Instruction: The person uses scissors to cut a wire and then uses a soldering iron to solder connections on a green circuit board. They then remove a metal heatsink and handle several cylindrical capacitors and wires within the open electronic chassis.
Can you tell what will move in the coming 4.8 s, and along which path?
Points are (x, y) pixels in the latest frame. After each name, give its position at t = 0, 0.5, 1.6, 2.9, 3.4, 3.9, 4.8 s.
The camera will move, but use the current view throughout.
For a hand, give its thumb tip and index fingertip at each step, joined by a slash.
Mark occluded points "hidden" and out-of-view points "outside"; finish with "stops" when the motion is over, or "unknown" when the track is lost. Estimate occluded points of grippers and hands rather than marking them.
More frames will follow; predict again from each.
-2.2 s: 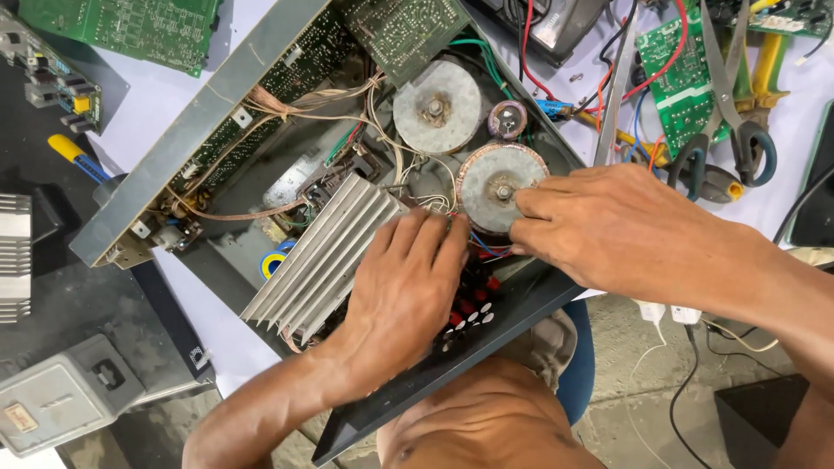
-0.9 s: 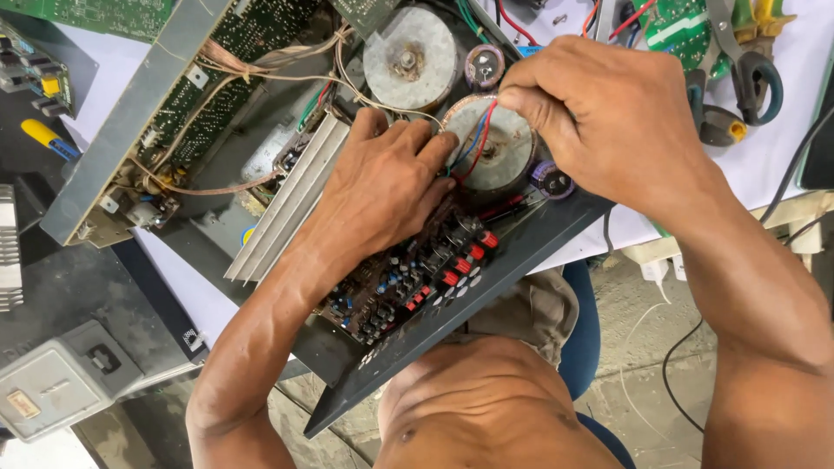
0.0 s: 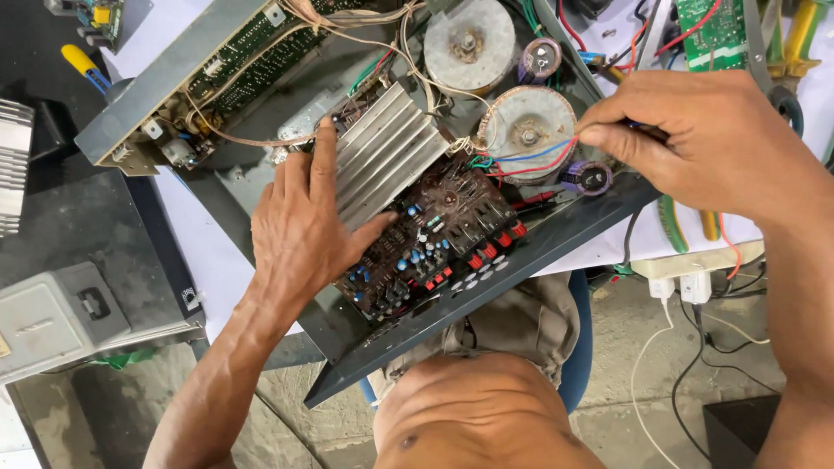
brown circuit board with finned metal heatsink: (391, 195) (378, 212) (379, 218) (382, 217) (370, 224) (367, 215) (356, 206)
bunch of thin red and blue wires: (534, 160) (539, 194) (536, 188) (543, 185) (547, 172) (505, 140) (480, 146)
red and black wire pair: (534, 202) (534, 202) (534, 202) (534, 202) (534, 202) (534, 202) (492, 151)
left hand: (392, 216)/(323, 126) (362, 237)/(315, 135) (366, 239)/(322, 147) (379, 241)/(327, 143) (501, 182)/(492, 182) (490, 176)/(482, 177) (482, 163)/(481, 168)
right hand: (587, 134)/(584, 131) (609, 176)/(620, 169) (604, 171)/(617, 168) (618, 165)/(617, 163) (611, 161)/(597, 147) (579, 159)/(575, 150) (492, 177)/(522, 201)

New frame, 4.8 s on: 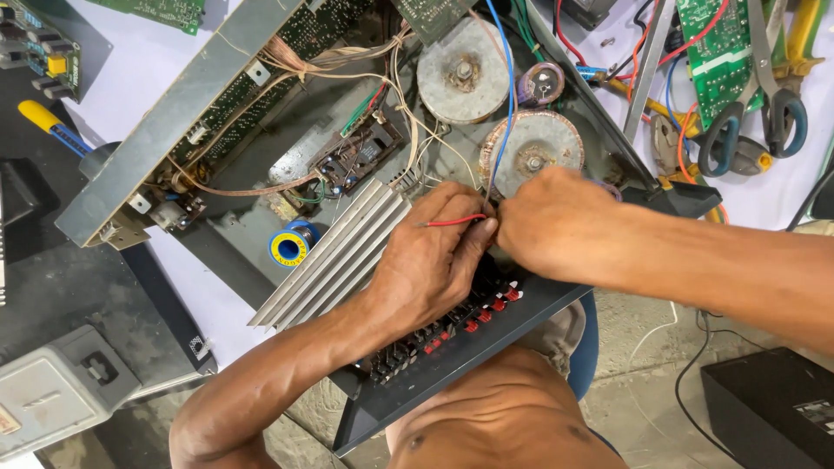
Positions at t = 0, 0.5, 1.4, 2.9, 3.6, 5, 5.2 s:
bunch of thin red and blue wires: (487, 199) (487, 205) (471, 208) (592, 189) (570, 193) (488, 175) (484, 167)
red and black wire pair: (491, 189) (466, 158) (522, 266) (536, 304) stops
purple cylindrical capacitor: (541, 85) (541, 85) (541, 85) (541, 85) (541, 85) (534, 159) (528, 150)
left hand: (492, 219)/(489, 220) (496, 231)/(489, 246) (474, 228)/(465, 227) (562, 225)/(575, 184) (556, 208)/(556, 201) (536, 198)/(514, 134) (541, 178)/(512, 121)
right hand: (497, 213)/(529, 233) (488, 91)/(506, 101) (605, 253)/(593, 254) (597, 172)/(582, 170) (570, 206)/(588, 196) (548, 187)/(543, 148) (552, 180)/(549, 146)

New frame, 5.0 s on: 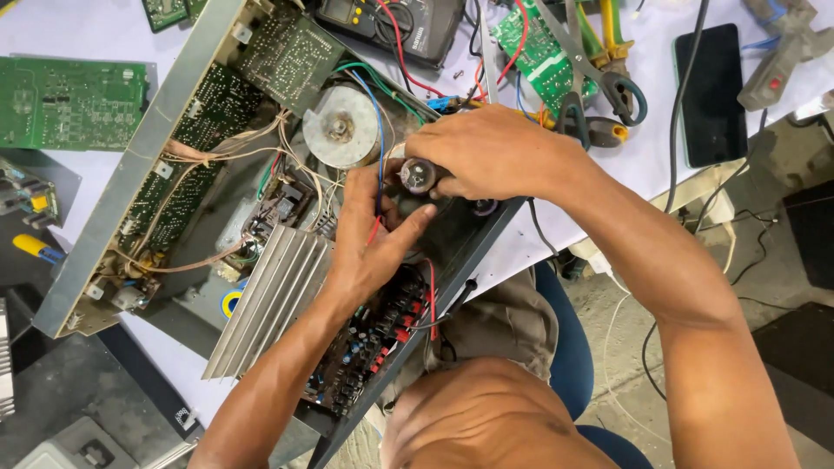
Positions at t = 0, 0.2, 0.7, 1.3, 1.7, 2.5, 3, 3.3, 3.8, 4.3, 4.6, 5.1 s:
bunch of thin red and blue wires: (380, 198) (380, 193) (376, 195) (380, 192) (373, 209) (342, 209) (287, 208) (296, 207) (303, 196) (324, 190) (328, 181) (331, 182)
purple cylindrical capacitor: (417, 176) (406, 170) (406, 177) (411, 181) (408, 178) (391, 178) (357, 182) (359, 186) (367, 189) (372, 175) (377, 167) (373, 174)
purple cylindrical capacitor: (483, 206) (483, 206) (483, 206) (483, 206) (483, 206) (445, 160) (402, 150) (397, 174) (408, 178) (409, 170) (413, 164) (414, 152)
left hand: (424, 207)/(394, 161) (426, 189)/(390, 151) (416, 194)/(394, 156) (421, 198)/(402, 164) (416, 196)/(402, 151) (410, 195)/(386, 155) (372, 185)/(303, 127) (392, 203)/(352, 154) (399, 206)/(367, 154) (393, 193)/(365, 144) (394, 176)/(372, 141) (391, 187)/(370, 142)
right hand: (438, 195)/(426, 165) (436, 188)/(426, 162) (444, 163)/(448, 149) (716, 192)/(694, 199) (476, 184)/(478, 168) (465, 174)/(450, 135) (408, 133)/(404, 123) (400, 172)/(383, 148) (400, 206)/(382, 152) (403, 197)/(400, 144) (411, 179)/(406, 138) (415, 172)/(400, 127)

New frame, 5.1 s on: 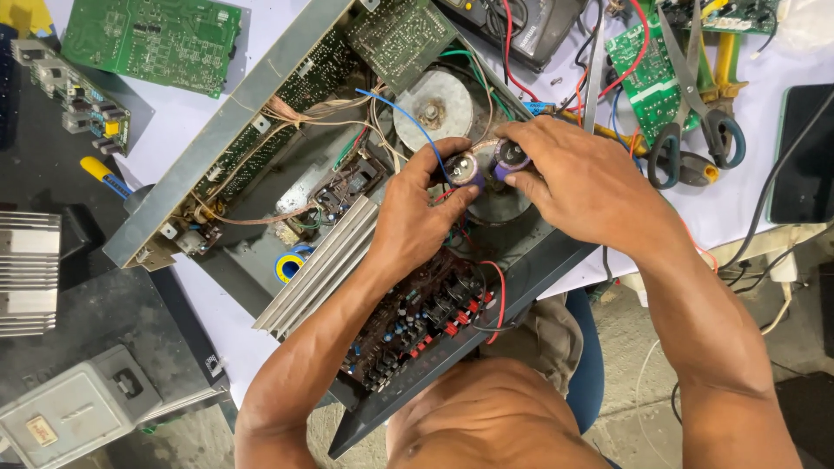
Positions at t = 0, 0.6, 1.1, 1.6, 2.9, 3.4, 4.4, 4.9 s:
bunch of thin red and blue wires: (446, 179) (453, 179) (457, 180) (473, 215) (473, 215) (473, 215) (481, 217) (482, 223)
purple cylindrical capacitor: (463, 172) (471, 179) (477, 181) (481, 182) (480, 173) stops
left hand: (475, 187)/(465, 139) (483, 197)/(474, 151) (485, 205)/(469, 139) (458, 229)/(439, 165) (465, 208)/(467, 139) (413, 325)/(411, 284) (491, 251)/(501, 230) (498, 261)/(501, 254)
right hand: (508, 179)/(501, 130) (511, 192)/(504, 139) (516, 187)/(509, 137) (516, 196)/(504, 136) (510, 194)/(503, 130) (496, 192)/(515, 100) (706, 184)/(719, 165) (686, 158)/(717, 112)

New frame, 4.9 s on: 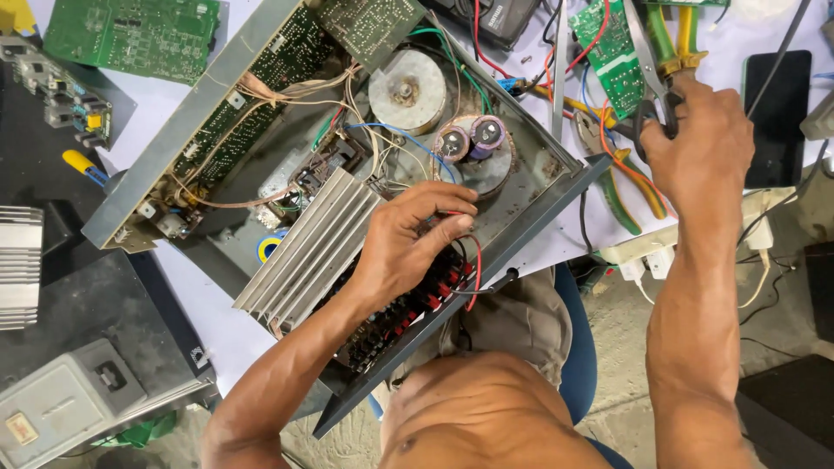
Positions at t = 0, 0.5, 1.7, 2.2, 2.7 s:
bunch of thin red and blue wires: (453, 186) (455, 194) (462, 205) stops
scissors with black and teal handles: (655, 85) (616, 252) (512, 281) stops
left hand: (470, 221)/(474, 216) (503, 249)/(505, 225) (507, 267)/(520, 262) (506, 266)/(515, 260) (504, 263)/(510, 259)
right hand: (653, 127)/(679, 81) (625, 312)/(593, 248) (482, 312)/(511, 267) (481, 308)/(517, 260) (484, 291)/(518, 254)

